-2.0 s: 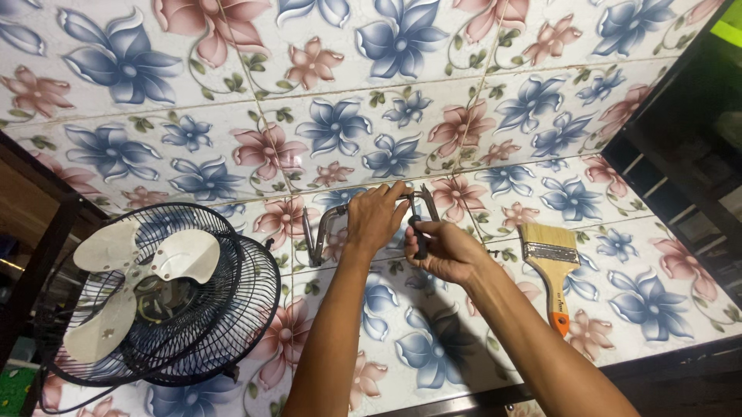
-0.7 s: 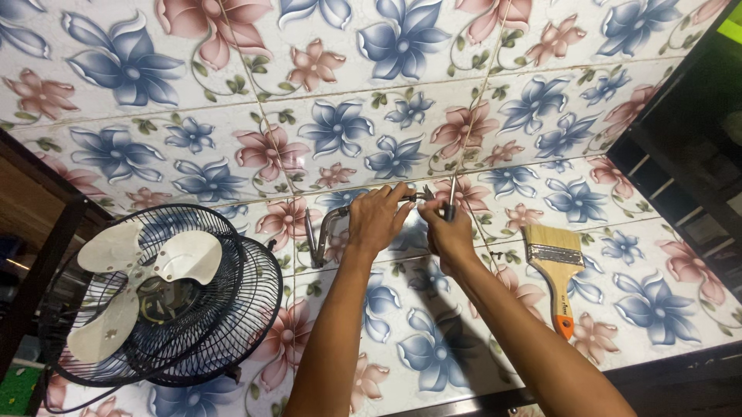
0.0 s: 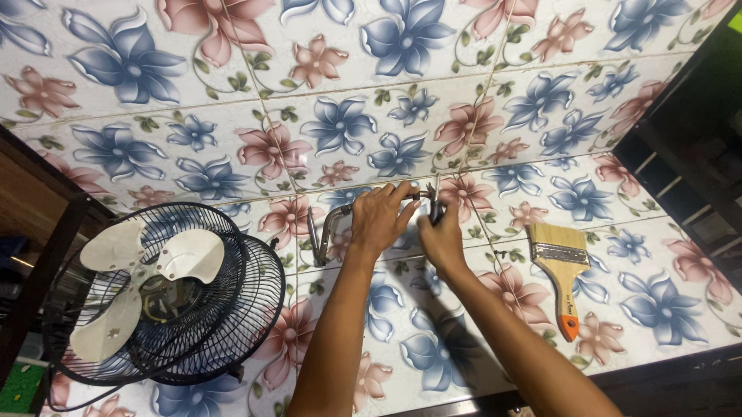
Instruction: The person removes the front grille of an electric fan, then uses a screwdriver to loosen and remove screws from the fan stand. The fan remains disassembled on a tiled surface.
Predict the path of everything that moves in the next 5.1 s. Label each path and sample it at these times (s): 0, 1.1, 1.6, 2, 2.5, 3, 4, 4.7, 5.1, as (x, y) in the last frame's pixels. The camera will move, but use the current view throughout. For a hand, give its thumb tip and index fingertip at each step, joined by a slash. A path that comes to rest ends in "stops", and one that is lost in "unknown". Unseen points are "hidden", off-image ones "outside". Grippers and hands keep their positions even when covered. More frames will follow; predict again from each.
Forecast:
black-handled screwdriver: (437, 205) (428, 226) (425, 224) (426, 223) (424, 226) (420, 223) (425, 230) (441, 199) (432, 195)
right hand: (420, 214)/(436, 200) (424, 235)/(434, 219) (426, 228)/(423, 228) (426, 220)/(413, 223) (431, 226)/(423, 233) (426, 226)/(412, 228) (427, 225)/(439, 243) (417, 196)/(419, 207) (418, 201)/(427, 206)

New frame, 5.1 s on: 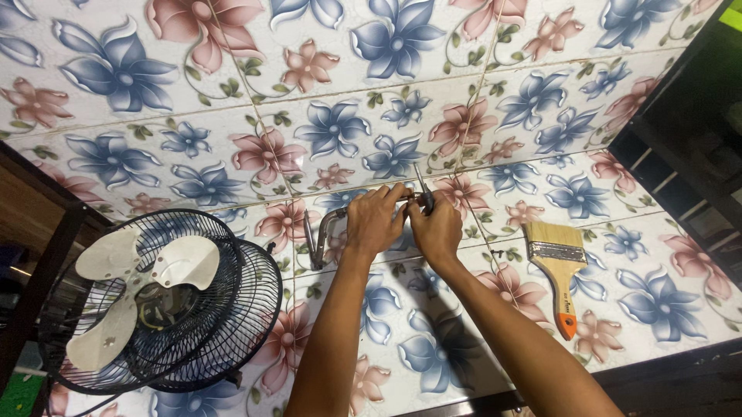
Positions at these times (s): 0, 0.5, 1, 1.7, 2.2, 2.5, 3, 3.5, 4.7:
black-handled screwdriver: (425, 196) (485, 257) (507, 265) (501, 265) (499, 265) (499, 265) (509, 263) (516, 264) (501, 269)
left hand: (407, 208)/(406, 195) (411, 205)/(406, 192) (414, 205)/(410, 193) (414, 205)/(410, 193) (414, 206)/(409, 196) (417, 208)/(413, 200) (497, 282)/(495, 271) (496, 274)/(495, 260) (493, 276)/(492, 264)
right hand: (411, 202)/(421, 207) (477, 267)/(482, 259) (505, 272)/(513, 263) (499, 274)/(504, 262) (497, 276)/(502, 263) (496, 275)/(505, 265) (505, 270)/(510, 257) (505, 269)/(507, 261) (498, 278)/(501, 270)

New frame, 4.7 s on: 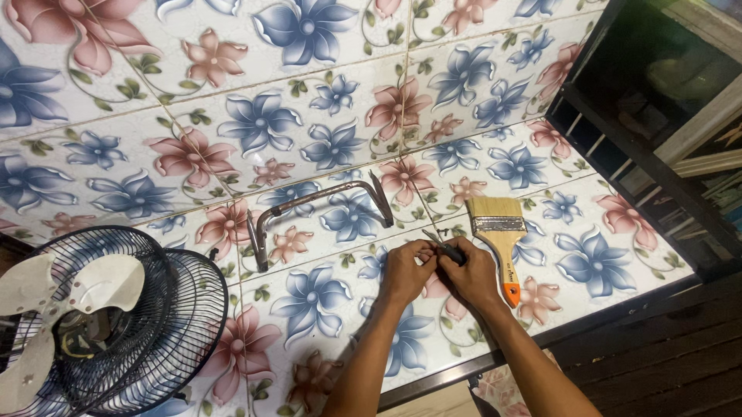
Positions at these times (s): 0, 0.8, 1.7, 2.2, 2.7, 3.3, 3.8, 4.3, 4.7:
black-handled screwdriver: (445, 248) (452, 246) (453, 240) (446, 244) (438, 247) (442, 242) (439, 248) (423, 257) (309, 244)
left hand: (436, 256)/(435, 245) (434, 256)/(434, 244) (432, 254)/(431, 241) (432, 251)/(431, 242) (428, 245)/(426, 245) (296, 221)/(277, 201) (299, 225)/(273, 190) (294, 209)/(280, 221) (299, 204)/(270, 226)
right hand: (443, 257)/(446, 249) (446, 251)/(446, 243) (440, 247)/(443, 249) (441, 252)/(443, 246) (436, 256)/(439, 242) (440, 249)/(447, 233) (435, 254)/(438, 240) (415, 261)/(421, 246) (300, 254)/(308, 252)

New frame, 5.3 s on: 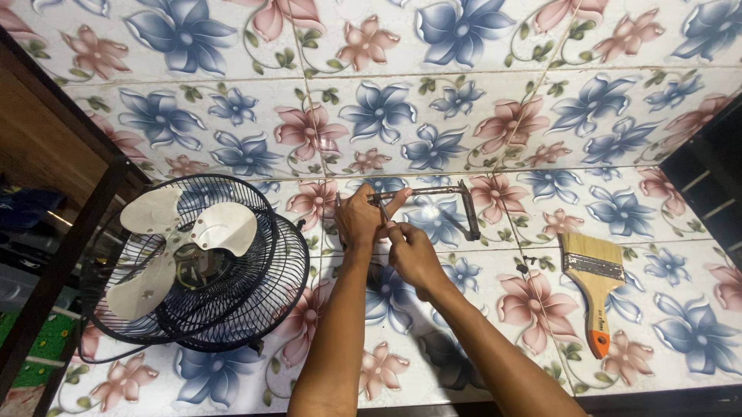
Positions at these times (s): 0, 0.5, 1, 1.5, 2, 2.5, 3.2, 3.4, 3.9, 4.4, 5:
right hand: (390, 225)/(380, 237) (382, 226)/(376, 237) (380, 227)/(374, 237) (385, 216)/(378, 223) (378, 211)/(373, 221) (386, 211)/(372, 215) (394, 215)/(380, 228) (388, 211)/(384, 237) (395, 214)/(376, 223) (386, 226)/(377, 231) (391, 223)/(377, 229)

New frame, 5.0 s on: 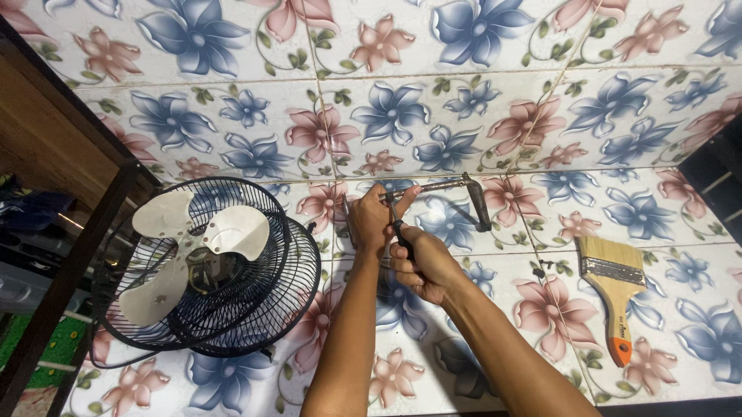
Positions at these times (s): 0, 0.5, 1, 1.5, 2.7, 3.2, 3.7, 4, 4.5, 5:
right hand: (403, 228)/(390, 235) (410, 228)/(394, 234) (412, 224)/(397, 229) (409, 225)/(396, 230) (402, 221)/(385, 223) (404, 224)/(389, 228) (397, 213)/(391, 221) (399, 223)/(388, 225) (404, 219)/(402, 225) (395, 217)/(389, 226)

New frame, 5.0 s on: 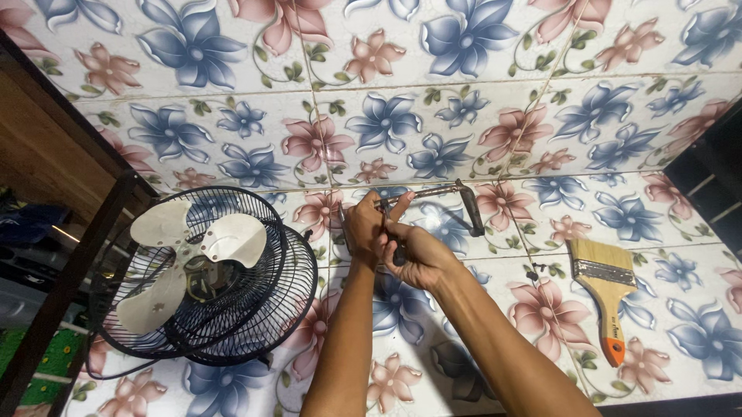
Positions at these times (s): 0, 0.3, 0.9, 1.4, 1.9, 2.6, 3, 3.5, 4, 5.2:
black-handled screwdriver: (391, 232) (390, 228) (396, 234) (393, 232) (393, 229) (394, 229) (390, 231) (396, 235) (387, 203) (412, 216)
left hand: (407, 200)/(379, 217) (408, 199)/(382, 215) (398, 200)/(380, 213) (410, 196)/(383, 214) (396, 194)/(379, 209) (392, 197)/(380, 209) (403, 200)/(379, 215) (409, 197)/(379, 213) (380, 202)/(380, 202) (400, 208)/(379, 206)
right hand: (390, 223)/(384, 232) (394, 221)/(387, 229) (390, 220)/(387, 225) (395, 228)/(381, 226) (400, 216)/(389, 233) (400, 223)/(390, 235) (392, 221)/(383, 231) (389, 236)/(402, 255) (384, 215)/(386, 196) (394, 225)/(407, 223)

